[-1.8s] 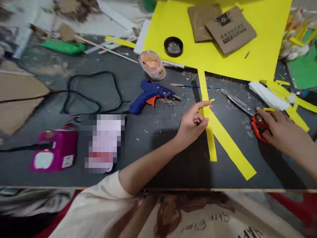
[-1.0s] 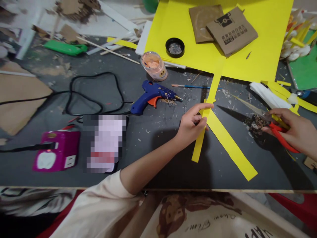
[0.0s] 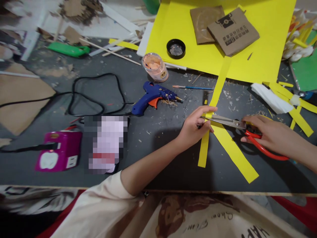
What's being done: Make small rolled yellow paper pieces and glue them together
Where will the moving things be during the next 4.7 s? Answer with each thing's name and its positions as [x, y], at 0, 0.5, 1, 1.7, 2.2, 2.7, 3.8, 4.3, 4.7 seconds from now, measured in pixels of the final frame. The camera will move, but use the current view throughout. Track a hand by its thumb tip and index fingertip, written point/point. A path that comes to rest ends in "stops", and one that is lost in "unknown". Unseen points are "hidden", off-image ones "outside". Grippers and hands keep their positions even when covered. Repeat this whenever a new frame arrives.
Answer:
red and yellow scissors: [244, 127] [243, 126] [244, 127] [247, 127] [261, 120] [268, 119] [270, 117] stops
narrow yellow paper strip: [209, 115] [209, 116] [209, 117] [209, 117] [218, 95] [222, 125] [210, 137] [207, 137] [206, 137]
narrow yellow paper strip: hidden hidden hidden hidden [203, 144] [202, 145] hidden [211, 146] [211, 147]
left hand: [210, 122]/[217, 112] [210, 121]/[217, 112] [210, 121]/[217, 112] [208, 122]/[218, 113] [212, 120]/[216, 117] [214, 121]/[215, 119] [211, 116]/[208, 116] [209, 119]/[208, 122] [211, 118]/[210, 122]
right hand: [241, 139]/[240, 123] [241, 138]/[238, 123] [241, 138]/[237, 123] [244, 138]/[241, 123] [262, 127]/[262, 115] [275, 125]/[280, 115] [210, 115]/[212, 116] [211, 119]/[216, 121] [211, 116]/[214, 120]

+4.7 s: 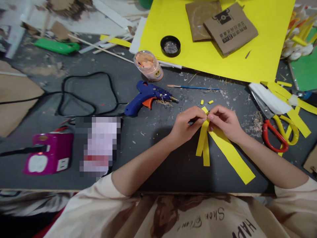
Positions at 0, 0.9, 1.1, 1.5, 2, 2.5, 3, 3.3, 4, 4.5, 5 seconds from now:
narrow yellow paper strip: [202, 138] [205, 136] [207, 134] [207, 134] [208, 134] [207, 133] [204, 136] stops
narrow yellow paper strip: [206, 149] [209, 153] [213, 146] stops
left hand: [207, 119]/[206, 123] [206, 116]/[204, 118] [206, 116]/[204, 118] [205, 114]/[203, 116] [206, 116]/[202, 118] [206, 116]/[203, 118] [205, 116]/[205, 117] [205, 116]/[205, 118] [206, 116]/[206, 117] [207, 118]/[207, 120] [208, 118]/[208, 119]

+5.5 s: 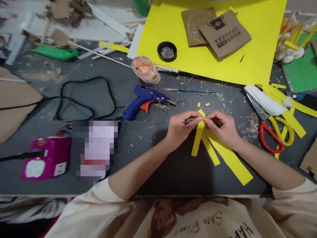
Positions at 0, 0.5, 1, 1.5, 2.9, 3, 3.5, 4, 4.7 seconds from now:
narrow yellow paper strip: [198, 138] [201, 138] [199, 138] [202, 138] [200, 137] [200, 137] [202, 136] stops

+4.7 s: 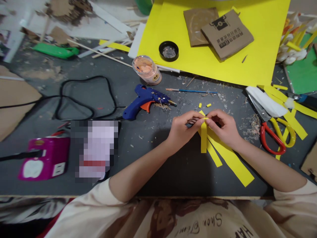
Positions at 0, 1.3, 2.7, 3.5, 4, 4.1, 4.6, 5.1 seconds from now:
narrow yellow paper strip: [204, 136] [204, 135] [213, 136] [225, 119] [227, 122] [226, 122] stops
left hand: [204, 120]/[205, 121] [203, 120]/[204, 121] [210, 129]/[211, 122] [207, 125]/[205, 118] [207, 126]/[207, 123] [207, 125]/[207, 122] [205, 126]/[206, 123] [205, 126]/[205, 125]
right hand: [205, 120]/[206, 122] [204, 119]/[205, 122] [206, 123]/[208, 127] [208, 118]/[211, 124] [202, 125]/[210, 126] [203, 125]/[209, 125] [203, 123]/[210, 126] [200, 127]/[209, 126]

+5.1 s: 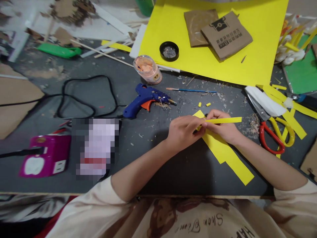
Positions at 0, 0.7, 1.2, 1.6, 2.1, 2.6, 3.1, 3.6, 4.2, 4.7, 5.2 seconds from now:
narrow yellow paper strip: [223, 120] [222, 119] [222, 121] [220, 122] [218, 122] [218, 123] [216, 122] [215, 122] [213, 121] [210, 120] [213, 121]
right hand: [199, 125]/[209, 125] [204, 120]/[206, 125] [204, 121]/[207, 125] [201, 126]/[210, 128] [203, 122]/[205, 128] [203, 122]/[207, 128] [200, 125]/[208, 128] [202, 124]/[204, 129] [204, 121]/[206, 128] [207, 117]/[211, 125] [203, 121]/[208, 126]

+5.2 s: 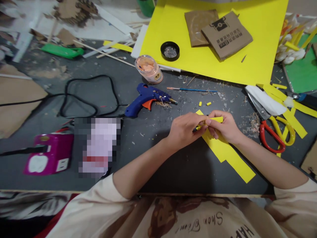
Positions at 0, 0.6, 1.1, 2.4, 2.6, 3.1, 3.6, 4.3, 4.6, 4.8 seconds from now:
narrow yellow paper strip: [214, 120] [209, 118] [209, 119] [209, 118] [210, 120] [209, 120] [209, 121] [207, 120] stops

